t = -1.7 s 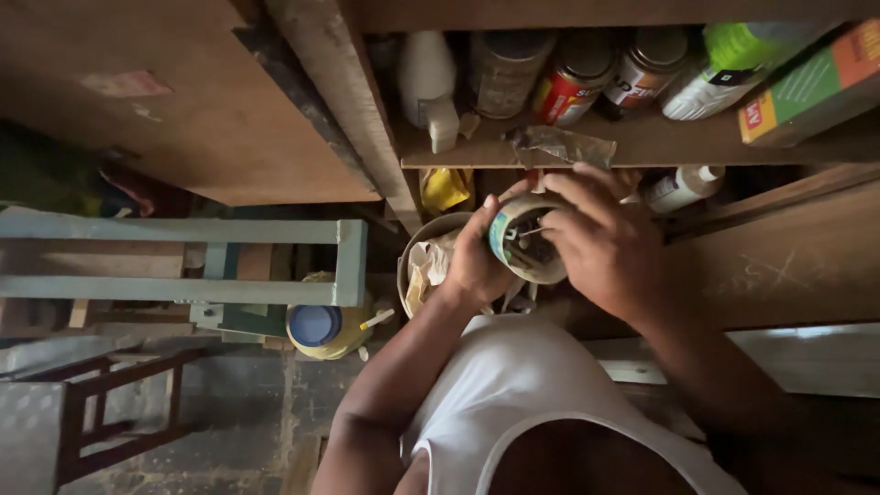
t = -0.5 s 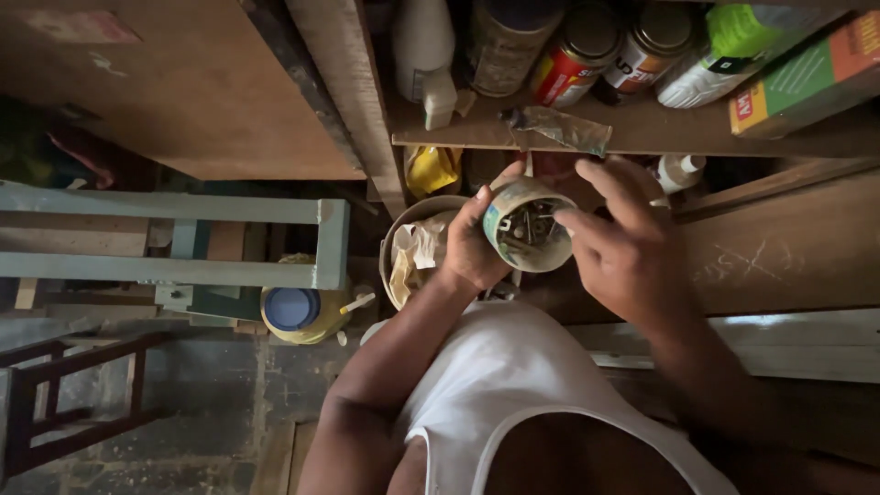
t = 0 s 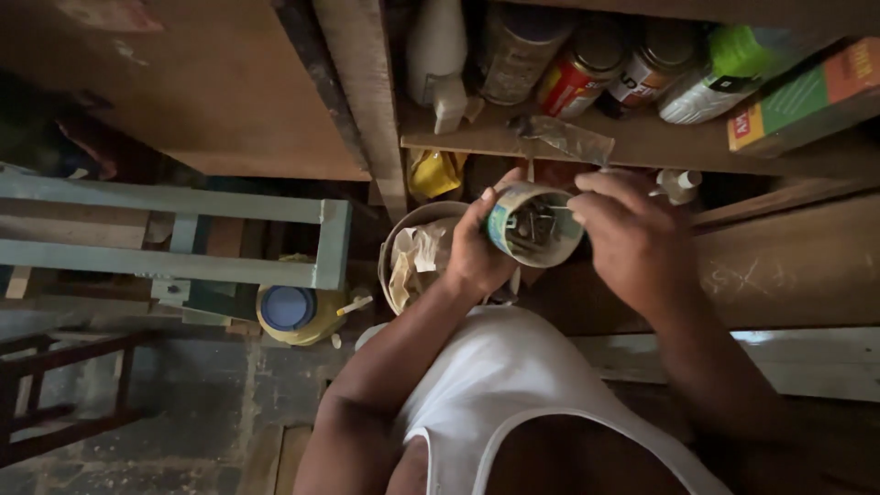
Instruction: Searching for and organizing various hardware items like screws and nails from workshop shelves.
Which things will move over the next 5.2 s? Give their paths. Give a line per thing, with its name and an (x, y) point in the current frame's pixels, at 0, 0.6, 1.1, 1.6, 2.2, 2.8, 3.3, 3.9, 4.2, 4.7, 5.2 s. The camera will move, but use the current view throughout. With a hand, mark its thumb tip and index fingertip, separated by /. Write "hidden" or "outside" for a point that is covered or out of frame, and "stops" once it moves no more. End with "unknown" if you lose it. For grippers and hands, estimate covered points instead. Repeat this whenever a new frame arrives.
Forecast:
round teal-and-white tub of screws: (535, 224) (527, 227) (526, 231) (527, 237) (529, 239) (535, 236) (543, 223) outside outside outside hidden
left hand: (488, 194)/(519, 172) (478, 189)/(521, 172) (486, 194)/(528, 172) (494, 197)/(539, 182) (499, 196)/(542, 187) (496, 196)/(535, 179) (492, 190)/(533, 171) (729, 92)/(747, 47) (812, 4)/outside (808, 25)/outside (814, 19)/outside
right hand: (583, 214)/(580, 205) (566, 240)/(568, 232) (515, 281)/(526, 232) (537, 256)/(539, 237) (541, 262)/(531, 243) (564, 233)/(560, 221) (568, 272)/(576, 243) outside outside outside outside

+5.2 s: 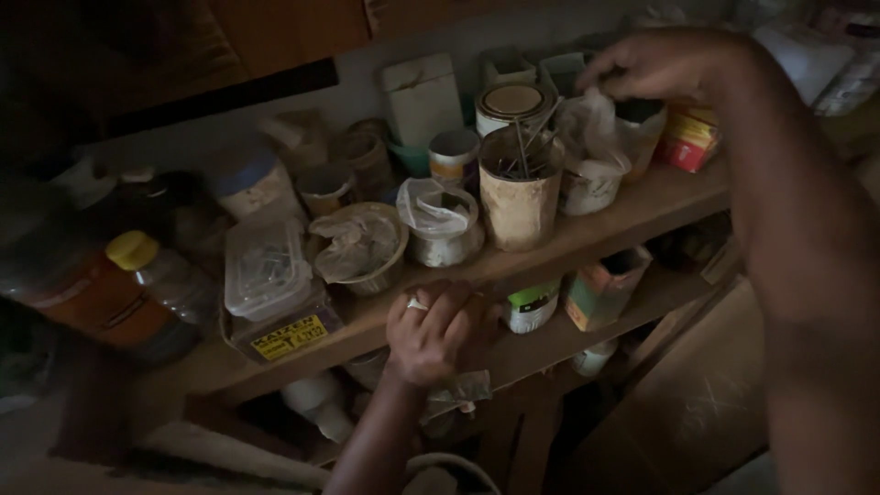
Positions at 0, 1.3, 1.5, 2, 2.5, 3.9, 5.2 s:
open pale square plastic container: (506, 67) (506, 67) (506, 67) (506, 67) (506, 67) (492, 59) (507, 49)
right hand: (597, 83)/(586, 71) (616, 116)/(608, 111) (616, 115)/(607, 109) (622, 109)/(603, 91) (546, 57)/(532, 43) (550, 43)/(535, 39) (579, 44)/(559, 40)

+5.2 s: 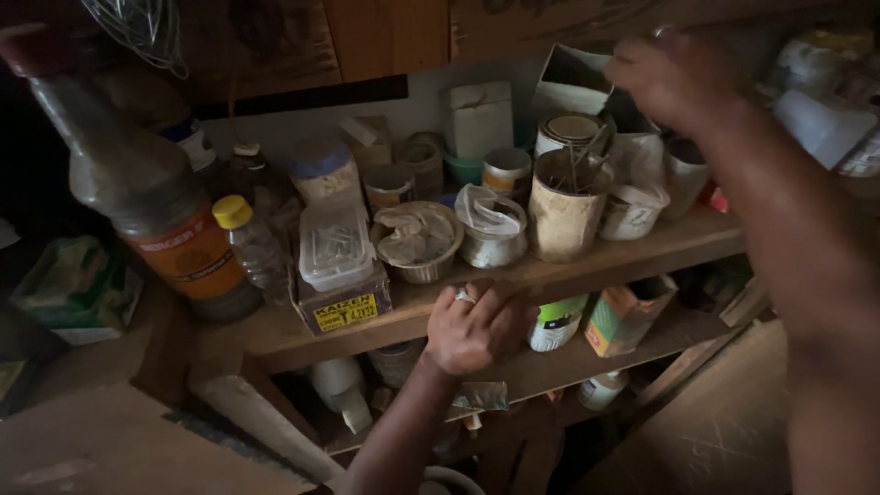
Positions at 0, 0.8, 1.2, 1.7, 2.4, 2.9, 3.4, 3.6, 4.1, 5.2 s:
open pale square plastic container: (573, 80) (565, 89) (562, 97) hidden hidden hidden hidden hidden hidden hidden
white rectangular plastic box: (480, 127) (480, 127) (480, 127) (472, 126) (472, 128) (463, 103) (625, 322) (515, 461) outside (438, 480)
white rectangular box lid: (477, 95) (477, 95) (477, 95) (471, 94) (481, 97) (492, 81) (679, 295) (550, 443) outside outside
left hand: (529, 312)/(528, 290) (526, 314)/(523, 291) (529, 312)/(516, 301) (523, 324)/(534, 304) (522, 318)/(521, 303) (523, 318)/(536, 286) (553, 440)/(532, 404) (483, 470)/(514, 432) (396, 484)/(421, 464) (390, 469)/(417, 443)
right hand: (641, 82)/(623, 77) (626, 83)/(609, 75) (602, 109)/(603, 100) (502, 126)/(502, 91) (513, 131)/(494, 78) (521, 110)/(498, 63) (676, 379)/(656, 316) (540, 465)/(543, 408) outside/(402, 488) outside/(446, 473)

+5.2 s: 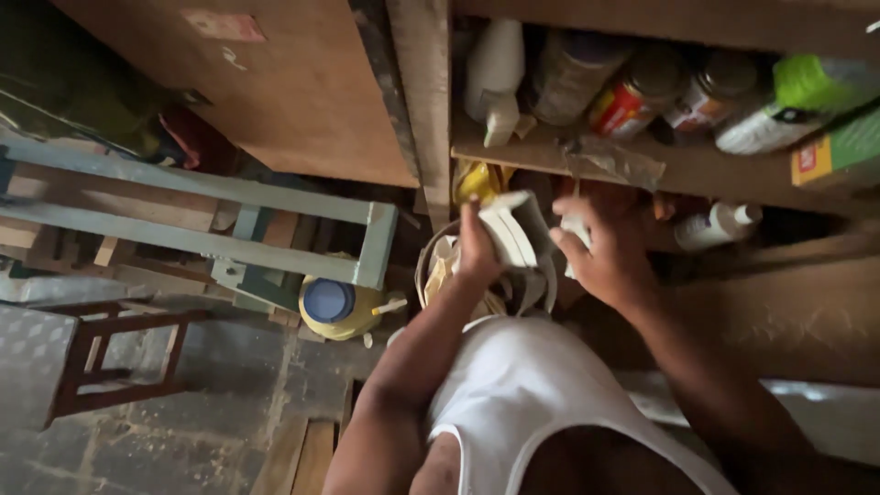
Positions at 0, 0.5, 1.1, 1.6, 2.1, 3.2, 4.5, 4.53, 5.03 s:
white rectangular plastic box: (513, 231) (510, 239) (524, 230) (531, 233) (530, 244) (510, 231) (548, 231) (549, 233) (546, 240)
white rectangular box lid: (575, 241) (606, 244) (574, 235) (571, 238) (632, 248) (628, 256) (613, 242) (612, 241) (583, 252)
left hand: (473, 200)/(504, 193) (472, 193)/(511, 192) (487, 194)/(531, 196) (503, 201)/(531, 199) (490, 195)/(527, 192) (466, 192)/(501, 182) (505, 201)/(530, 197) (506, 201)/(529, 197) (523, 211)/(535, 207)
right hand: (553, 236)/(558, 212) (602, 235)/(602, 194) (562, 264)/(595, 206) (572, 272)/(591, 209) (657, 263)/(651, 194) (652, 265)/(642, 204) (616, 282)/(646, 217) (617, 278)/(647, 216) (597, 264)/(593, 209)

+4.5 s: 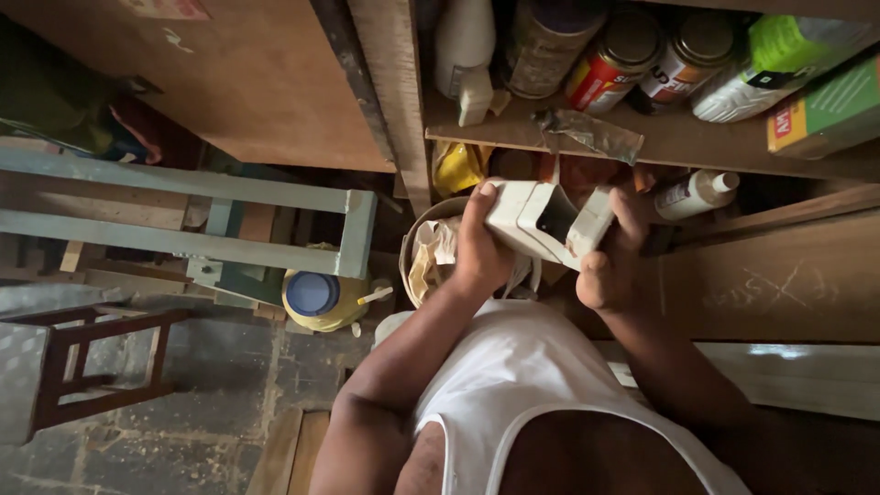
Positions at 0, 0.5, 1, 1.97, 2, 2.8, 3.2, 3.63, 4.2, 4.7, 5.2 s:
white rectangular plastic box: (529, 220) (528, 227) (533, 217) outside outside outside outside outside outside outside outside
white rectangular box lid: (591, 226) (565, 238) (585, 216) hidden hidden outside outside outside outside outside outside
left hand: (483, 190)/(506, 184) (501, 199)/(513, 195) (507, 205)/(509, 187) outside outside outside outside outside outside outside outside
right hand: (596, 263)/(624, 199) (575, 251)/(569, 195) (556, 225)/(576, 189) outside outside outside outside outside outside outside outside

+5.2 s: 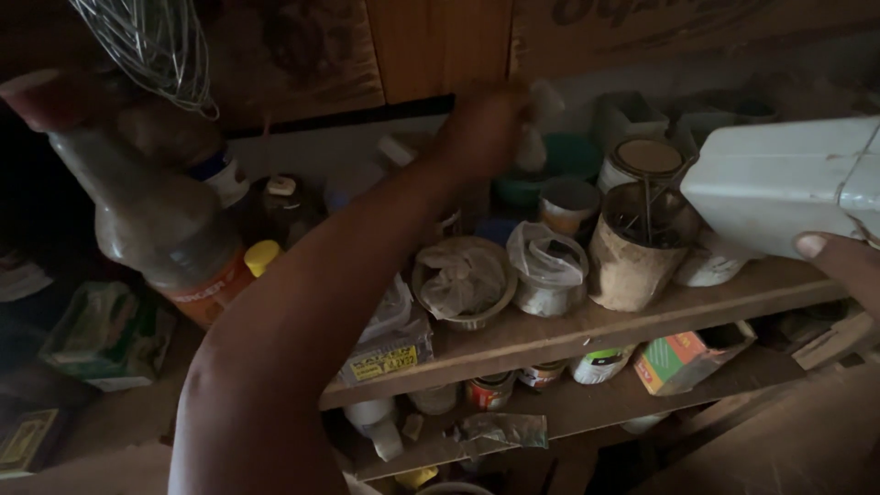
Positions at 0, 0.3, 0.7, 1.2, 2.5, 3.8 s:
white rectangular plastic box: (770, 186) (763, 157) (598, 85) (556, 134) (519, 150) (519, 150)
white rectangular box lid: (862, 179) (858, 148) (648, 64) (557, 105) (525, 118) (525, 118)
small clear plastic packet: (536, 127) (530, 124) (513, 147) hidden hidden hidden
small orange-and-white can of nails: (568, 205) (568, 205) (568, 205) (568, 205) (410, 195) (469, 221)
left hand: (508, 132)/(525, 124) (513, 121)/(519, 114) (466, 177)/(470, 181) (395, 255)/(418, 222) (436, 331)/(410, 314) (415, 362)/(422, 341)
right hand: (797, 253)/(812, 242) (789, 224)/(799, 217) (632, 102)/(648, 18) (589, 149)/(594, 96) (454, 223)/(436, 207) (535, 279)/(519, 253)

